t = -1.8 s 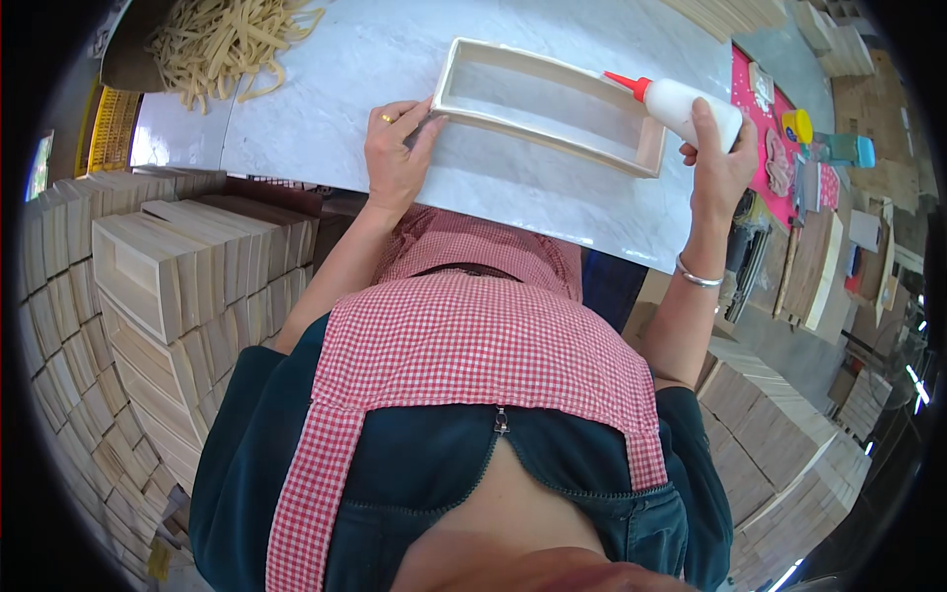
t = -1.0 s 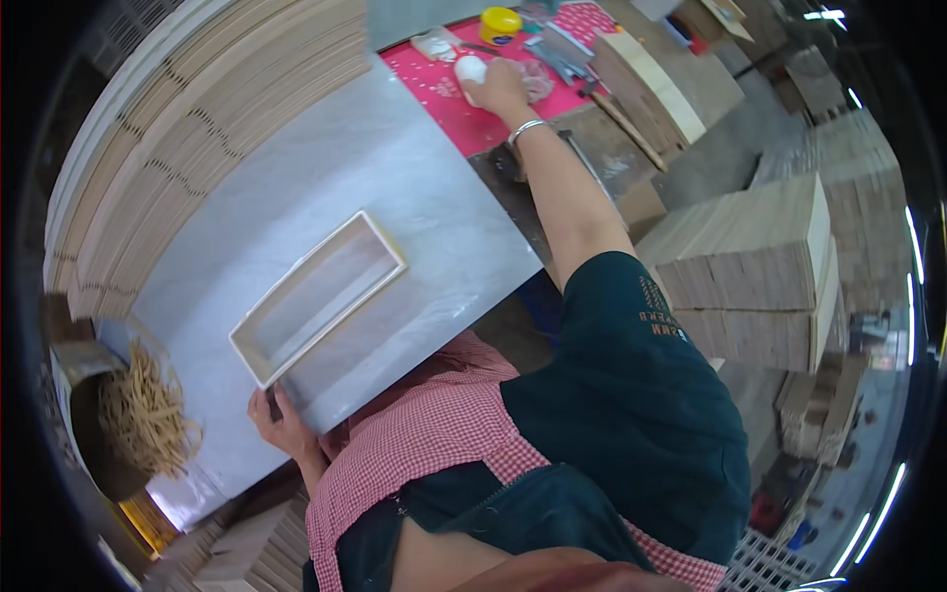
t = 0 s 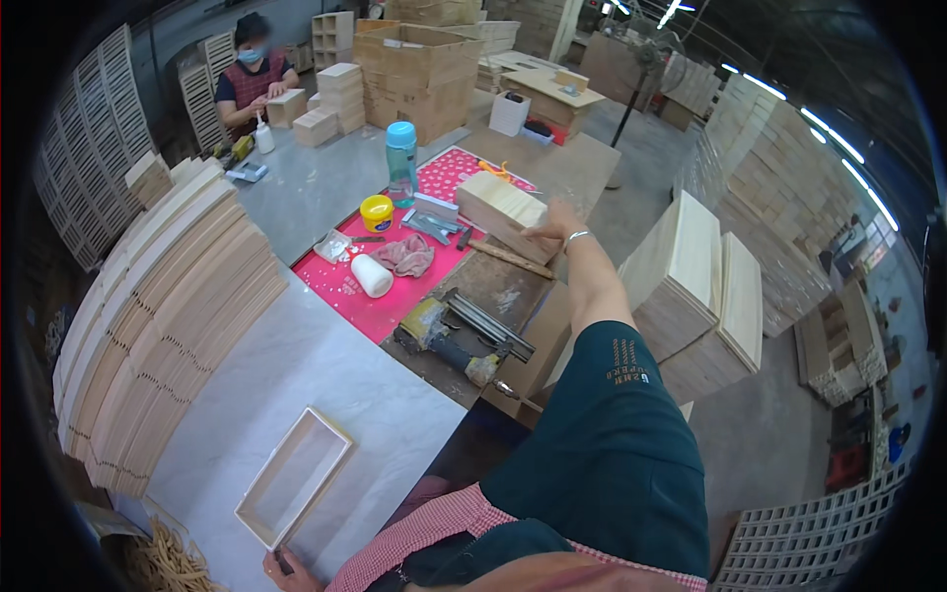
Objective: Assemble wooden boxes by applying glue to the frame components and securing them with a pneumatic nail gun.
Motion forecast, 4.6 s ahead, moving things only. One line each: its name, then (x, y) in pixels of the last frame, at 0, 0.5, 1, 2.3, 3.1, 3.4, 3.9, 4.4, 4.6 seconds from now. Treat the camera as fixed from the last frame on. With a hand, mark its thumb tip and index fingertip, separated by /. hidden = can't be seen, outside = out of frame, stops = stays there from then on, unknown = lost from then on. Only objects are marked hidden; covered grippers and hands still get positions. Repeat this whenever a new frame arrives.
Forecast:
thin rectangular wooden panel: (506, 198) (478, 170) (245, 440) (271, 508) (289, 476) (286, 487) (289, 481) stops
left hand: (280, 548)/(270, 544) (279, 544)/(268, 539) (287, 543)/(274, 537) (281, 542)/(269, 540) (279, 547)/(268, 545) (276, 548)/(266, 547) (274, 555)/(265, 552) (344, 469)/(315, 461) (346, 464)/(316, 457)
right hand: (526, 234)/(552, 213) (479, 210)/(509, 190) (319, 421)/(286, 365) (337, 452)/(284, 434) (341, 430)/(318, 410) (367, 432)/(362, 427) (362, 432)/(360, 431) (320, 413)/(318, 408) (322, 413)/(321, 409)

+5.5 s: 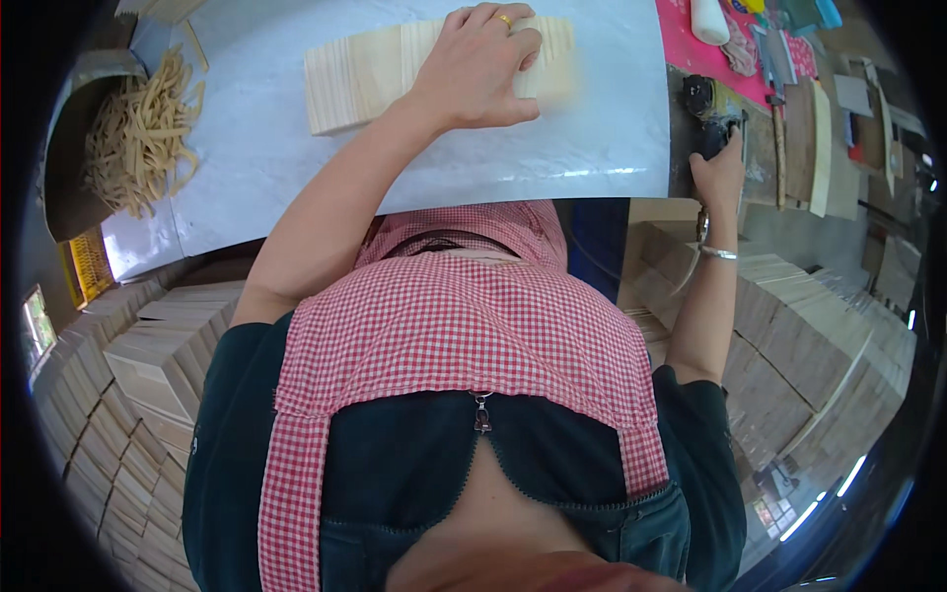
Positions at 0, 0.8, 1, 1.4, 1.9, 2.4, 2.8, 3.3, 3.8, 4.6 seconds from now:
rectangular wooden box frame: hidden hidden hidden hidden hidden hidden hidden (462, 111) (509, 93) (509, 96)
thin rectangular wooden panel: (436, 70) (437, 77) (437, 76) (438, 75) (438, 74) (441, 78) (440, 79) (429, 67) (487, 54) (492, 55)
yellow pneumatic nail gun: (713, 121) (677, 146) (669, 143) (671, 114) (669, 97) (664, 49) (664, 43) (698, 100) (640, 125) (635, 105)
right hand: (700, 148)/(722, 142) (653, 181)/(659, 191) (647, 177)/(654, 190) (645, 148)/(652, 164) (646, 129)/(655, 144) (645, 77)/(658, 95) (644, 72)/(655, 89) (673, 126)/(677, 142) (617, 160)/(630, 179) (615, 144)/(630, 158)

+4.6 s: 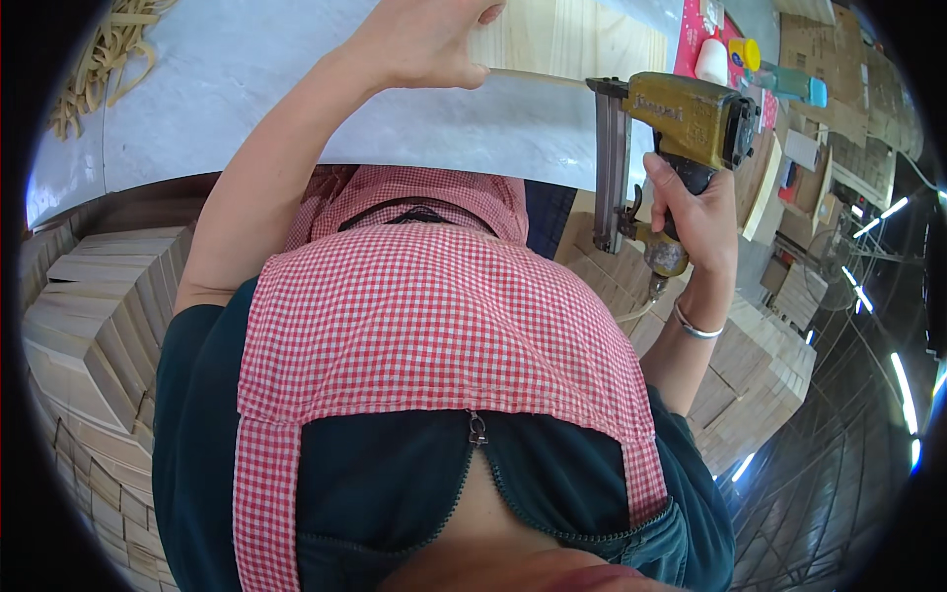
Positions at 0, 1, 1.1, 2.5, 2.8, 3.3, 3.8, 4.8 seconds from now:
rectangular wooden box frame: (536, 77) (446, 36) (446, 35) (445, 30) (442, 31) (437, 30) hidden hidden
thin rectangular wooden panel: (559, 38) (536, 17) (535, 16) (551, 26) (557, 21) (543, 29) (571, 47) (558, 39)
yellow pneumatic nail gun: (678, 136) (587, 117) (589, 117) outside outside outside (690, 40) (735, 119)
left hand: (478, 78)/(477, 35) (456, 77)/(477, 0) (457, 77)/outside (471, 63)/outside (470, 67)/outside (465, 65)/outside (539, 64)/(552, 22) (537, 69)/(560, 7)
right hand: (649, 160)/(653, 173) (546, 161)/(560, 152) (546, 160)/(559, 152) (565, 28)/(591, 50) (564, 18)/(594, 39) (623, 20)/(644, 42) (667, 61)/(676, 81) (710, 132)/(715, 137)

